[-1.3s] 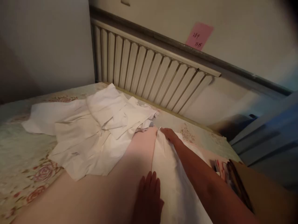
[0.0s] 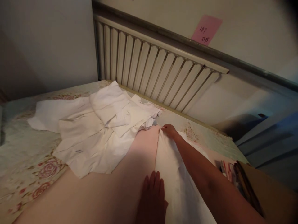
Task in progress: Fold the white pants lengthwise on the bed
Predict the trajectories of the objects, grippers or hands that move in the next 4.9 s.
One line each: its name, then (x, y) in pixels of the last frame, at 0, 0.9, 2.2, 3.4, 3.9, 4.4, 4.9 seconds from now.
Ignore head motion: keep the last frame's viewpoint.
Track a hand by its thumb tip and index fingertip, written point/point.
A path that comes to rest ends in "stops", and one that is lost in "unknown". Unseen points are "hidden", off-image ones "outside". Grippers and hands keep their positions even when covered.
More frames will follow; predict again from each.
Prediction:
white pants: (175, 177) (174, 173) (179, 175) hidden hidden (183, 187) (176, 183)
left hand: (166, 199)/(164, 181) (168, 200)/(167, 187) (168, 202)/(167, 186) stops
right hand: (160, 128)/(164, 130) (159, 128)/(160, 129) (175, 136)/(172, 132) unknown

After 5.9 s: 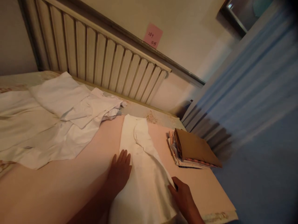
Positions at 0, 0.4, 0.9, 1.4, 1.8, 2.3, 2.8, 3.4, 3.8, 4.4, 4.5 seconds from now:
white pants: (141, 161) (141, 162) (139, 164) (139, 161) (135, 157) (133, 158) (132, 158) (138, 161) stops
left hand: (129, 164)/(131, 156) (129, 164)/(131, 156) (129, 164)/(131, 156) (134, 165)/(138, 159) (146, 195)/(148, 195) (146, 192)/(150, 195) (145, 192)/(151, 196) (134, 175)/(135, 163) (132, 181)/(134, 168) (133, 187)/(134, 172) (134, 190)/(135, 175)
right hand: (170, 186)/(169, 187) (175, 183)/(173, 187) (165, 191)/(165, 196) (147, 207)/(142, 205) (151, 186)/(151, 185) (140, 141)/(141, 142) (137, 137)/(135, 137) (147, 185)/(144, 171) (145, 189)/(144, 174) (146, 208)/(144, 187) (146, 214)/(144, 191)

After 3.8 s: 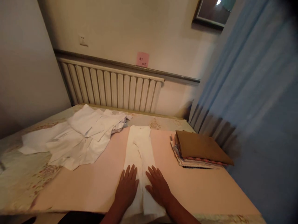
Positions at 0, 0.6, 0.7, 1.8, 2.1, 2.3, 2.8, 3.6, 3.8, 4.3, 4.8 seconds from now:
white pants: (141, 162) (141, 162) (141, 162) (143, 166) (145, 166) (145, 167) (146, 168) (150, 172) (152, 173) stops
left hand: (136, 179)/(137, 168) (137, 184)/(138, 172) (137, 186)/(138, 174) (141, 209)/(144, 202) (139, 203)/(141, 200) (139, 201)/(141, 199) (141, 195)/(143, 187) (140, 194)/(145, 183) (144, 193)/(145, 182) (148, 189)/(148, 175) (144, 194)/(144, 180)
right hand: (148, 186)/(146, 173) (148, 202)/(146, 184) (149, 206)/(146, 187) (151, 213)/(145, 203) (158, 196)/(154, 198) (160, 195)/(158, 200) (159, 194)/(157, 200) (156, 208)/(149, 203) (162, 194)/(157, 186) (155, 206)/(151, 191) (159, 216)/(154, 201)

